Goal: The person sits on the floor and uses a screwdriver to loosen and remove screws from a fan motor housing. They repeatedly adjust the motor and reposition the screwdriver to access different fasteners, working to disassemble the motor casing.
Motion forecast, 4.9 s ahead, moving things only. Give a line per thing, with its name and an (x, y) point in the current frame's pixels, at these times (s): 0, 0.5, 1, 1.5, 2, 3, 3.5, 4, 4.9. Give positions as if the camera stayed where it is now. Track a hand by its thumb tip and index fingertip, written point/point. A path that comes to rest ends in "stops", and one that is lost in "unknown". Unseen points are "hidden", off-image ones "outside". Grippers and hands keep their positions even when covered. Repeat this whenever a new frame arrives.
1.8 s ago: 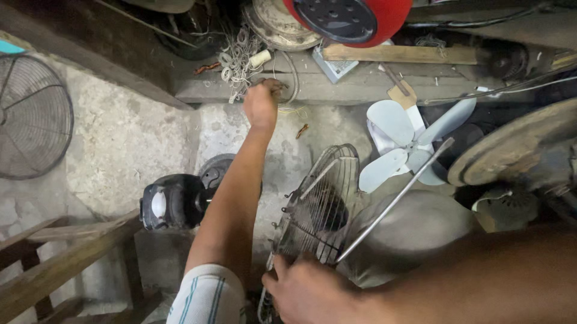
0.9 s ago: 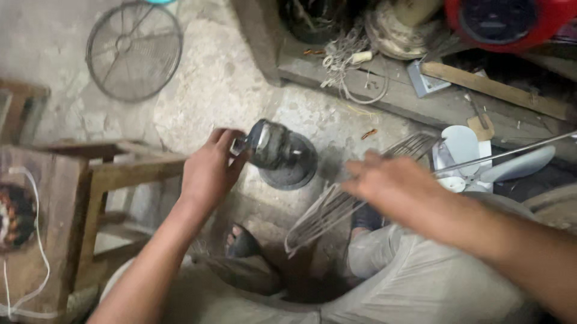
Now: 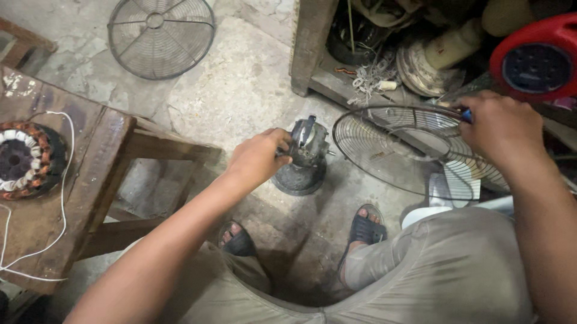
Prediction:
black fan motor on round base: (305, 151) (308, 152) (308, 151) (310, 145) (307, 144) (311, 148) (310, 149) (308, 160) (294, 140)
blue-handled screwdriver: (471, 117) (414, 61) (392, 75) (395, 153) (386, 157) (383, 154) (393, 145) (394, 153) (381, 148)
round wire fan guard with open centre ring: (419, 151) (368, 94) (352, 78) (351, 95) stops
left hand: (288, 160)/(288, 143) (291, 158)/(286, 142) (310, 152)/(297, 133) (305, 137)/(307, 122) (296, 131)/(297, 121) (306, 140)/(293, 141) (313, 146)/(321, 123) (317, 147)/(312, 136) (295, 122)/(296, 111)
right hand: (466, 124)/(461, 104) (417, 68)/(415, 54) (390, 80)/(386, 53) (372, 164)/(378, 156) (369, 166)/(378, 161) (366, 164)/(376, 160) (384, 155)/(395, 156) (391, 147)/(391, 148) (384, 142)/(382, 144)

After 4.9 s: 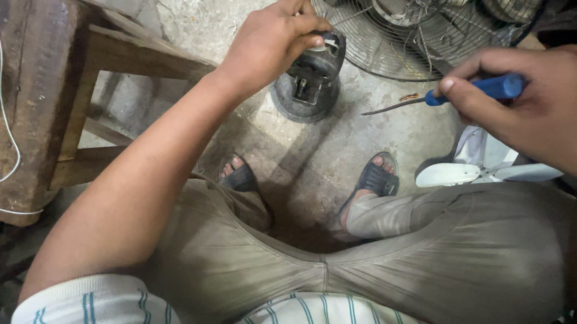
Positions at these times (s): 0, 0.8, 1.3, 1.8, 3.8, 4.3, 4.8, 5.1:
black fan motor on round base: (312, 72) (313, 66) (314, 61) hidden hidden (320, 71) (343, 95) (342, 117)
blue-handled screwdriver: (440, 97) (416, 108) (416, 111) (414, 116) (413, 123) (411, 124) (422, 123) (427, 121)
left hand: (321, 44)/(326, 28) (324, 38)/(316, 24) (321, 34)/(312, 13) unknown
right hand: (449, 89)/(441, 91) (418, 114)/(425, 105) (421, 119)/(427, 109) (416, 124)/(424, 113) (413, 132)/(422, 118) (415, 131)/(422, 120) (424, 133)/(429, 120) (427, 131)/(434, 117)

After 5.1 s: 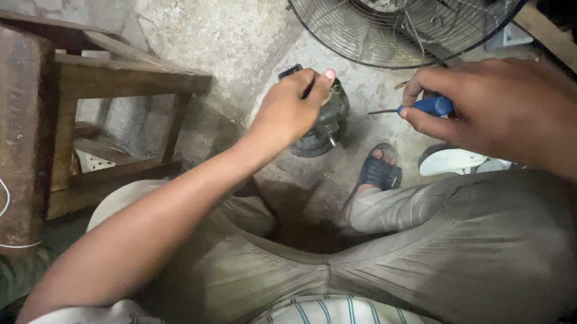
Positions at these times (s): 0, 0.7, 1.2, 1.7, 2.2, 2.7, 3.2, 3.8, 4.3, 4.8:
black fan motor on round base: (323, 112) (315, 98) (308, 101) (294, 96) (287, 94) (285, 95) (286, 96) (286, 95) (289, 92) (293, 89)
blue-handled screwdriver: (408, 110) (448, 77) (464, 61) (440, 69) (434, 78) (439, 85) (435, 84) (386, 123) (380, 132) (451, 76)
left hand: (330, 72)/(318, 92) (319, 64)/(289, 90) (316, 67)/(285, 83) (296, 56)/(264, 73) (290, 51)/(259, 72) (292, 52)/(265, 75) (292, 52)/(261, 72) (291, 51)/(263, 69) (290, 54)/(264, 69) (307, 47)/(286, 62)
right hand: (408, 121)/(416, 104) (480, 27)/(465, 54) (562, 26)/(517, 55) (525, 46)/(506, 66) (499, 72)/(490, 69) (498, 75)/(484, 86) (498, 83)/(491, 79) (556, 140)/(479, 176) (489, 159)/(503, 190) outside/(530, 71)

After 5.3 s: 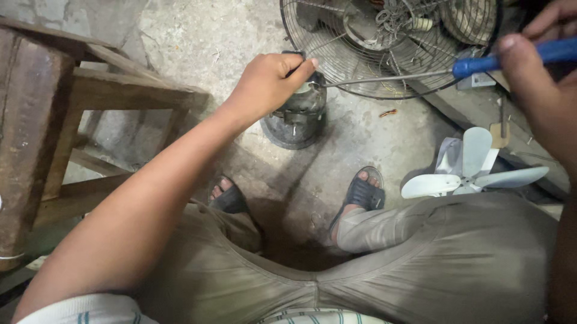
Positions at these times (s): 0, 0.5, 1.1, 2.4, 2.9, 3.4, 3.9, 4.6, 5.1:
black fan motor on round base: (298, 106) (300, 106) (309, 122) (301, 129) (299, 130) stops
blue-handled screwdriver: (455, 69) (461, 39) (472, 52) (448, 82) (452, 80) (460, 81) (460, 90) stops
left hand: (315, 65)/(294, 81) (317, 69)/(295, 86) (328, 96)/(303, 114) (336, 105)/(345, 94) (353, 114)/(353, 102) (355, 107)/(365, 99) (356, 111)/(360, 102) (354, 118)/(358, 104) (354, 122)/(353, 108)
right hand: (516, 55)/(526, 53) (517, 30)/(516, 27) (538, 16)/(519, 32) (480, 83)/(494, 38) (505, 49)/(518, 46) (509, 68)/(528, 31) (495, 61)/(500, 60) (484, 77)/(510, 48) (484, 77)/(504, 63)

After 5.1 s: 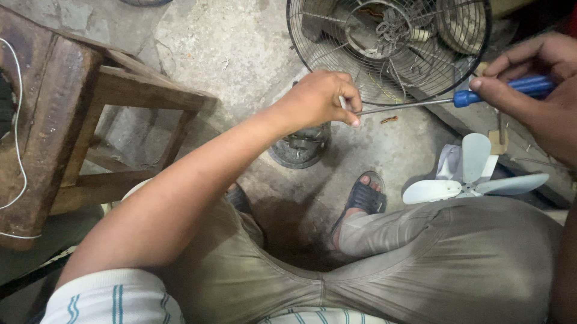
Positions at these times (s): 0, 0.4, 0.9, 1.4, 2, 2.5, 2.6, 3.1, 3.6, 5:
black fan motor on round base: (301, 135) (301, 135) (301, 135) (301, 135) (303, 146) (301, 141) (302, 140) (307, 135) (307, 135) (315, 126)
blue-handled screwdriver: (455, 99) (459, 101) (457, 109) (459, 104) (459, 96) (485, 82) (488, 84) (419, 97) (404, 106) (480, 120)
small metal screw: hidden hidden hidden hidden hidden hidden hidden (381, 102) (361, 104) hidden
left hand: (356, 126)/(356, 112) (352, 122)/(355, 112) (349, 128)/(346, 114) (350, 124)/(349, 111) (324, 117)/(330, 110) (322, 115)/(325, 107) (330, 116)/(329, 106) (366, 102)/(365, 91) (357, 113)/(348, 98) (316, 111)/(311, 111)
right hand: (478, 84)/(496, 71) (478, 104)/(502, 86) (488, 83)/(495, 85) (480, 108)/(496, 96) (488, 102)/(505, 77) (517, 69)/(527, 46) (508, 65)/(516, 45) (382, 122)/(380, 98) (369, 111)/(369, 101) (460, 99)/(464, 97)

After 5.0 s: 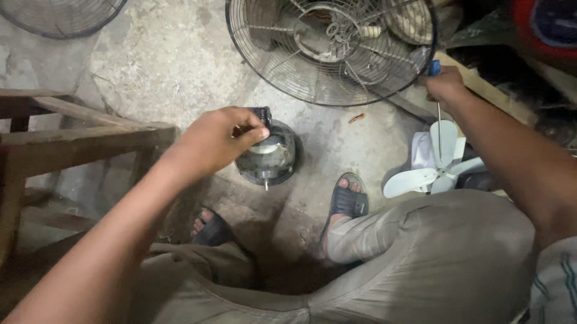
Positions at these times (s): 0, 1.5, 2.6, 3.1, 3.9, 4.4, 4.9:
black fan motor on round base: (266, 151) (251, 162) (253, 156) stops
blue-handled screwdriver: (438, 101) (449, 134) (319, 251) (310, 252) (308, 253) (305, 255) (296, 253)
left hand: (264, 135)/(261, 134) (267, 143)/(263, 119) (276, 137)/(269, 115) stops
right hand: (417, 82)/(420, 80) (416, 129)/(421, 134) outside outside/(346, 323) outside/(343, 323) outside outside

